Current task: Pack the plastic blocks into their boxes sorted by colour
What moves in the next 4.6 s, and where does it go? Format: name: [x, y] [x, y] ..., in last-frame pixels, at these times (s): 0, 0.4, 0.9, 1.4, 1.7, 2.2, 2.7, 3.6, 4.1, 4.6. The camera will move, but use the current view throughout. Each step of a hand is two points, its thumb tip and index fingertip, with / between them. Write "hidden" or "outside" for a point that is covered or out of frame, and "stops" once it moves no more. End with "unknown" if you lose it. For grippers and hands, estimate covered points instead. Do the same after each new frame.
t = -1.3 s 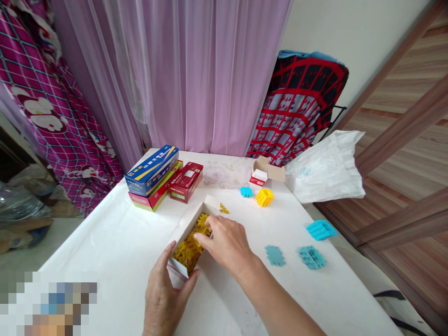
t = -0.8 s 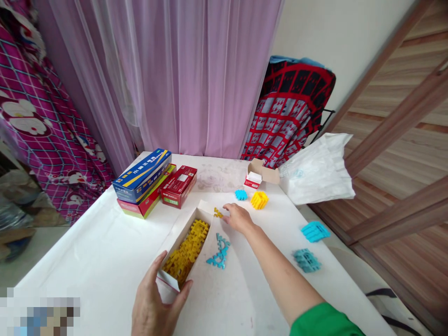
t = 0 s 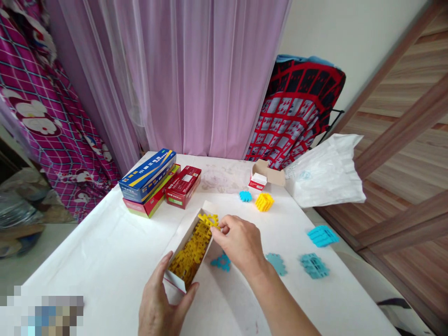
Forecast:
stack of yellow square blocks: [265, 200] [265, 200] [264, 198] [262, 199] [266, 194] [207, 219] [204, 226] stops
stack of yellow square blocks: [264, 203] [264, 203] [264, 203] [264, 203] [264, 203] [264, 203] [264, 203] [263, 201] [209, 232] [196, 246]
right hand: [217, 227]/[220, 229] [201, 234]/[206, 242] [262, 202]/[274, 187] [261, 201]/[265, 193] [262, 198]/[267, 188] [207, 231]/[205, 205] [240, 219]/[233, 214] [263, 204]/[268, 197] [209, 245]/[205, 217] [223, 241]/[216, 229]

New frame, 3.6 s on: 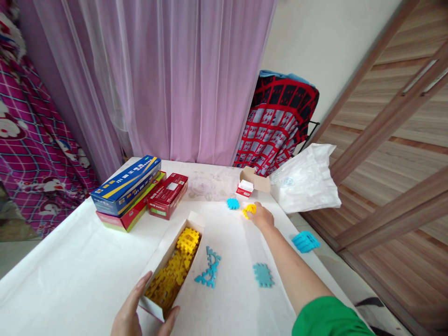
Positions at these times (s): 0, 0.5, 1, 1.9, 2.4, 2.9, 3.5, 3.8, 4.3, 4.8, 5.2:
stack of yellow square blocks: [250, 209] [193, 247] [179, 263] [179, 263] hidden hidden hidden hidden hidden hidden hidden
stack of yellow square blocks: [247, 216] [247, 216] [247, 216] [247, 215] [177, 268] [164, 282] [160, 291] [160, 294] [158, 288] [162, 289] [161, 291]
left hand: [168, 303]/[148, 272] [170, 305]/[144, 279] [170, 305]/[144, 279] [168, 304]/[146, 278] [169, 307]/[142, 282] stops
right hand: [250, 212]/[255, 205] [192, 262]/[189, 230] [207, 256]/[200, 242] [247, 218]/[252, 213] [185, 283]/[185, 254] [184, 272]/[179, 273] [166, 289]/[171, 283] [170, 284]/[173, 277] [165, 272]/[167, 269] [169, 270]/[166, 271] [168, 265]/[168, 269]

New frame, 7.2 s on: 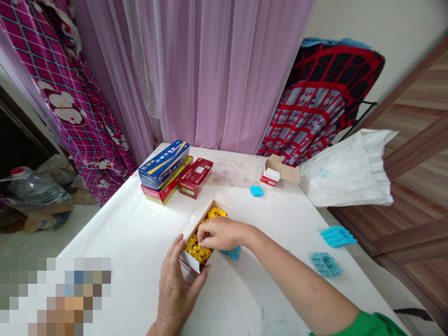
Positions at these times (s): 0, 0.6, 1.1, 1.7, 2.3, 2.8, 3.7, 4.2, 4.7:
left hand: [201, 263]/[181, 239] [201, 263]/[181, 240] [200, 263]/[180, 240] [201, 262]/[181, 239] [200, 263]/[181, 238] [192, 264]/[181, 236] [161, 240]/[147, 227] [161, 242]/[150, 229] [164, 209]/[163, 213]
right hand: [203, 246]/[199, 245] [201, 232]/[203, 233] [202, 251]/[200, 249] [201, 237]/[201, 239] [213, 221]/[209, 225] [236, 203]/[229, 207] [226, 231]/[225, 215] [226, 230]/[223, 212] unknown

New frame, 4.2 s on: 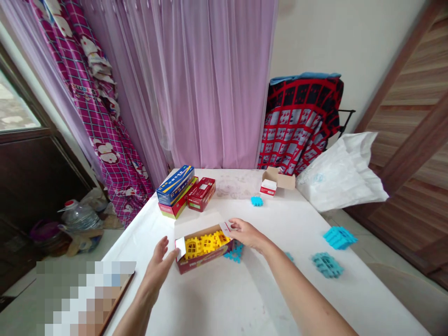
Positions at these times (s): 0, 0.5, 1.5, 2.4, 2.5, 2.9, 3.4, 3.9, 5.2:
red cardboard box with white lining: [204, 246] [204, 245] [203, 247] [204, 247] [204, 248] [202, 247] [202, 245] [206, 203] [200, 182]
left hand: [174, 246]/[166, 238] [176, 218]/[176, 224] [176, 246]/[177, 236] [183, 257]/[185, 243] [182, 256]/[187, 242] [180, 258]/[192, 244] [187, 261]/[192, 237] [197, 209]/[192, 194] [208, 230]/[208, 214]

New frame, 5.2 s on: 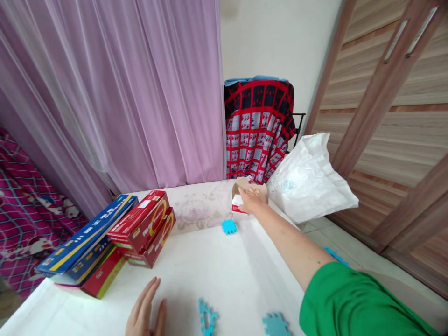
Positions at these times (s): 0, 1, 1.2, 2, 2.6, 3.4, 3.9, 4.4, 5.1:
red cardboard box with brown lining: [246, 197] outside outside outside outside outside outside outside outside
blue triangular blocks: [207, 317] [207, 317] [207, 317] [207, 317] [207, 317] [207, 317] [207, 317] [198, 318] [206, 321]
left hand: [158, 306]/[156, 278] outside outside outside outside outside outside outside outside
right hand: [241, 207]/[238, 192] outside outside outside [202, 334]/[192, 322] outside outside [201, 322]/[196, 306] [208, 331]/[210, 317]

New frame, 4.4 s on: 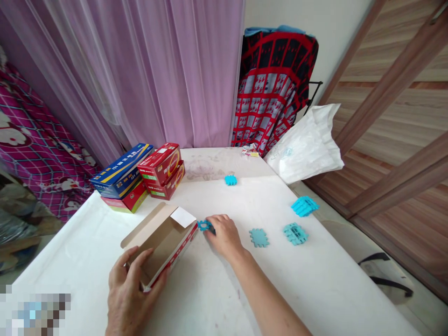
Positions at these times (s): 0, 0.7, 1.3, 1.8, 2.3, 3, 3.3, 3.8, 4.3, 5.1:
red cardboard box with brown lining: [162, 245] [166, 243] [176, 242] [184, 241] [185, 244] [190, 243] [188, 242] [186, 243] [186, 242] [186, 251]
blue triangular blocks: [206, 226] [213, 226] [224, 231] [227, 236] stops
teal square block: [258, 237] [258, 237] [258, 237] [259, 237] [254, 237] [254, 233] [218, 241] [212, 241] [223, 229] [234, 219]
right hand: [207, 230]/[204, 222] [212, 235]/[213, 228] [224, 242]/[222, 235] [260, 243]/[264, 234] [262, 247]/[261, 234] [262, 247]/[263, 227] [227, 259]/[226, 233] [221, 254]/[216, 232] [229, 240]/[226, 225] [239, 229]/[240, 218]

